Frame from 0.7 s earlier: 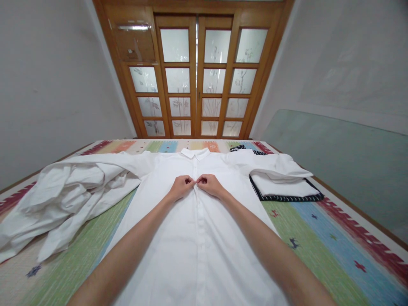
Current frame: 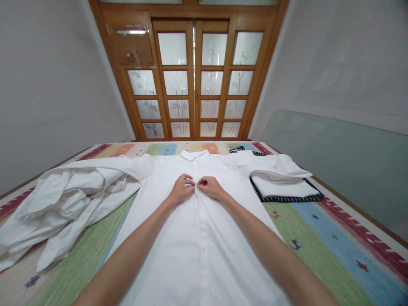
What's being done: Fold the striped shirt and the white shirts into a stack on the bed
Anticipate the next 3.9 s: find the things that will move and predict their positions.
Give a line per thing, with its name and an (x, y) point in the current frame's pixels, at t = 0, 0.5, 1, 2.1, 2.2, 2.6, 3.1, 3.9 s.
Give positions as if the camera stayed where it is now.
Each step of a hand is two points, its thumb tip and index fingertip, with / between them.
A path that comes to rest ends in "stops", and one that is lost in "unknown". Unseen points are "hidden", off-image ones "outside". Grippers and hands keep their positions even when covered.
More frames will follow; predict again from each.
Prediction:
left hand: (193, 187)/(195, 187) (195, 184)/(196, 187) (194, 184)/(195, 187) (194, 184)/(195, 186) (194, 184)/(195, 186) (193, 184)/(194, 186) (192, 185)/(195, 185) (193, 203)/(195, 189)
right hand: (199, 187)/(197, 188) (198, 187)/(197, 188) (199, 186)/(197, 188) (196, 187)/(197, 188) (197, 187)/(197, 188) (198, 186)/(197, 187) (200, 186)/(197, 187) (200, 213)/(197, 196)

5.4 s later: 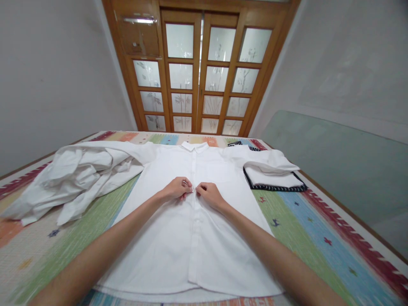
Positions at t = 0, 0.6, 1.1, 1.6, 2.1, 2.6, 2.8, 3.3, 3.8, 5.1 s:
left hand: (196, 191)/(191, 189) (194, 191)/(191, 190) (197, 191)/(191, 188) (195, 189)/(191, 191) (195, 191)/(193, 193) (192, 192)/(193, 196) (194, 192)/(193, 197) (194, 192)/(194, 194) stops

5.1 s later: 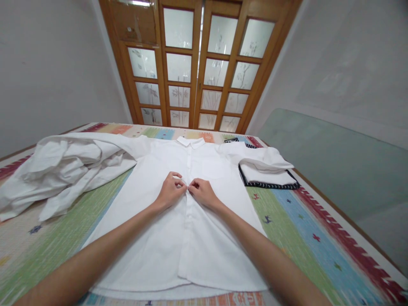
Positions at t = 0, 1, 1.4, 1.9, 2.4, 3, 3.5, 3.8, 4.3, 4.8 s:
left hand: (185, 187)/(186, 189) (168, 193)/(168, 179) (129, 207)/(134, 191) (169, 256)/(169, 252) (172, 238)/(177, 241) (187, 220)/(187, 222) (191, 222)/(185, 216) (189, 222)/(182, 212) (187, 222)/(178, 212) (186, 222)/(180, 216)
right hand: (190, 188)/(189, 191) (192, 208)/(190, 189) (226, 208)/(226, 189) (196, 224)/(192, 217) (189, 218)/(192, 225) (192, 219)/(194, 223) (191, 217)/(191, 223) (191, 216)/(192, 223) (187, 222)/(189, 224) (187, 224)/(188, 225)

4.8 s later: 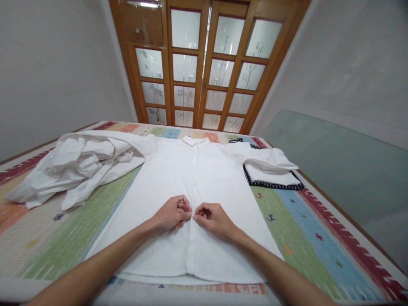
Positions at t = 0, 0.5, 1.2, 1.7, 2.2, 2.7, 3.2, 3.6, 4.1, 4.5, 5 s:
left hand: (194, 216)/(188, 210) (199, 210)/(193, 217) (197, 210)/(191, 214) (195, 211)/(189, 217) stops

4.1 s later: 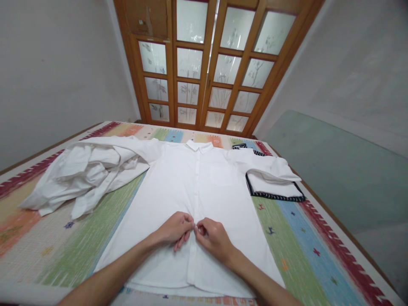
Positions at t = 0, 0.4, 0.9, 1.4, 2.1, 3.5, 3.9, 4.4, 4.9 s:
left hand: (197, 227)/(192, 232) (197, 226)/(191, 233) (192, 227)/(192, 230) (191, 222)/(195, 220) (192, 230)/(198, 229) (198, 209)/(204, 201) (200, 211)/(204, 195) (181, 204)/(181, 185) (156, 233)/(170, 196)
right hand: (198, 228)/(197, 231) (199, 230)/(198, 232) (199, 226)/(197, 230) (196, 245)/(201, 243) (186, 287)/(188, 286) (175, 296)/(167, 292) (178, 288)/(180, 285) (202, 199)/(202, 185) (193, 209)/(189, 194)

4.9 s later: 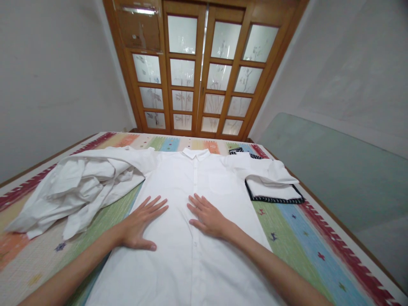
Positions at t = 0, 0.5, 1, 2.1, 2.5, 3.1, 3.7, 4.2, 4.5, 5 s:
left hand: (155, 249)/(169, 208) (153, 226)/(145, 228) (128, 224)/(124, 230) (134, 166)/(131, 166) unknown
right hand: (193, 220)/(189, 204) (193, 217)/(185, 206) (193, 217)/(186, 206) (188, 286)/(173, 255) (189, 285)/(174, 254) unknown

